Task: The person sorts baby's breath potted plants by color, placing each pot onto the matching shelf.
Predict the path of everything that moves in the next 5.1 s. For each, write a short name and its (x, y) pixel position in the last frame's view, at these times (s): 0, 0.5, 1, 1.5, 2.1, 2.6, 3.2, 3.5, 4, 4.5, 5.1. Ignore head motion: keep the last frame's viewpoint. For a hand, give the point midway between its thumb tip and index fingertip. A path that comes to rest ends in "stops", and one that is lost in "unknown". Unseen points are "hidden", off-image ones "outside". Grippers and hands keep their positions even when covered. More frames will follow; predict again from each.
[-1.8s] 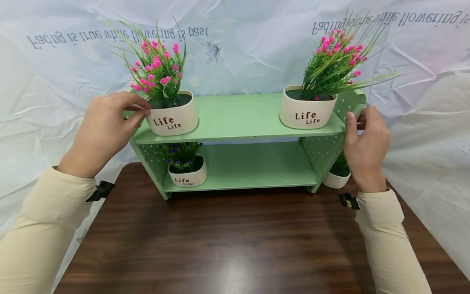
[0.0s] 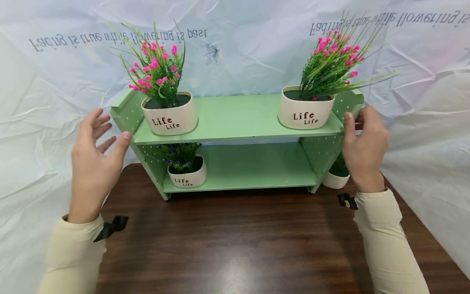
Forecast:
white pot with purple flowers: (337, 170) (337, 170) (337, 170) (337, 170) (337, 170) (337, 170) (342, 166) (342, 165) (343, 170) (347, 172) (361, 176)
left hand: (113, 120) (137, 140) (128, 144) (146, 154) (148, 158) stops
right hand: (354, 114) (355, 114) (355, 114) (355, 114) (356, 115) (367, 143) (338, 175) (336, 179) (346, 185) (357, 189) (350, 184)

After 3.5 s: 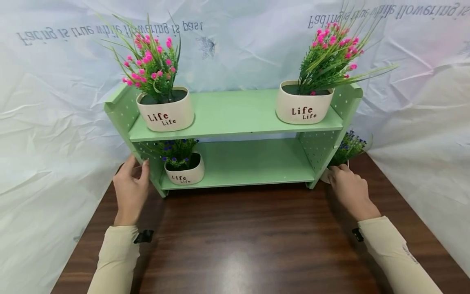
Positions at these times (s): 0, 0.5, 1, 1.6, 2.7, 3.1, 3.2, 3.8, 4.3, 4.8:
white pot with purple flowers: (340, 161) (341, 166) (345, 168) (359, 172) (350, 171) (346, 171) (346, 171) (347, 172) (346, 176) (348, 177)
right hand: (334, 175) (345, 181) (355, 185) (348, 180) (340, 183) (336, 182) (339, 185) (366, 190) (360, 194) (358, 196)

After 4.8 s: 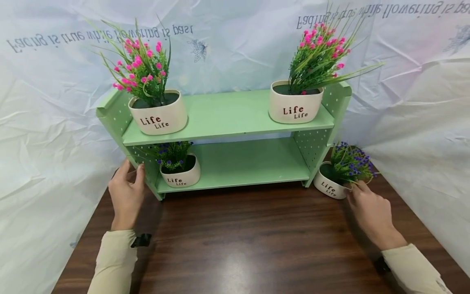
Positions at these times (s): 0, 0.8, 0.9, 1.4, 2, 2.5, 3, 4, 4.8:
white pot with purple flowers: (341, 174) (341, 175) (341, 176) (343, 176) (344, 183) (333, 181) (309, 172) (285, 158) (286, 156)
right hand: (351, 192) (346, 190) (347, 191) (353, 196) (355, 203) (352, 202) (321, 191) (296, 171) (297, 166)

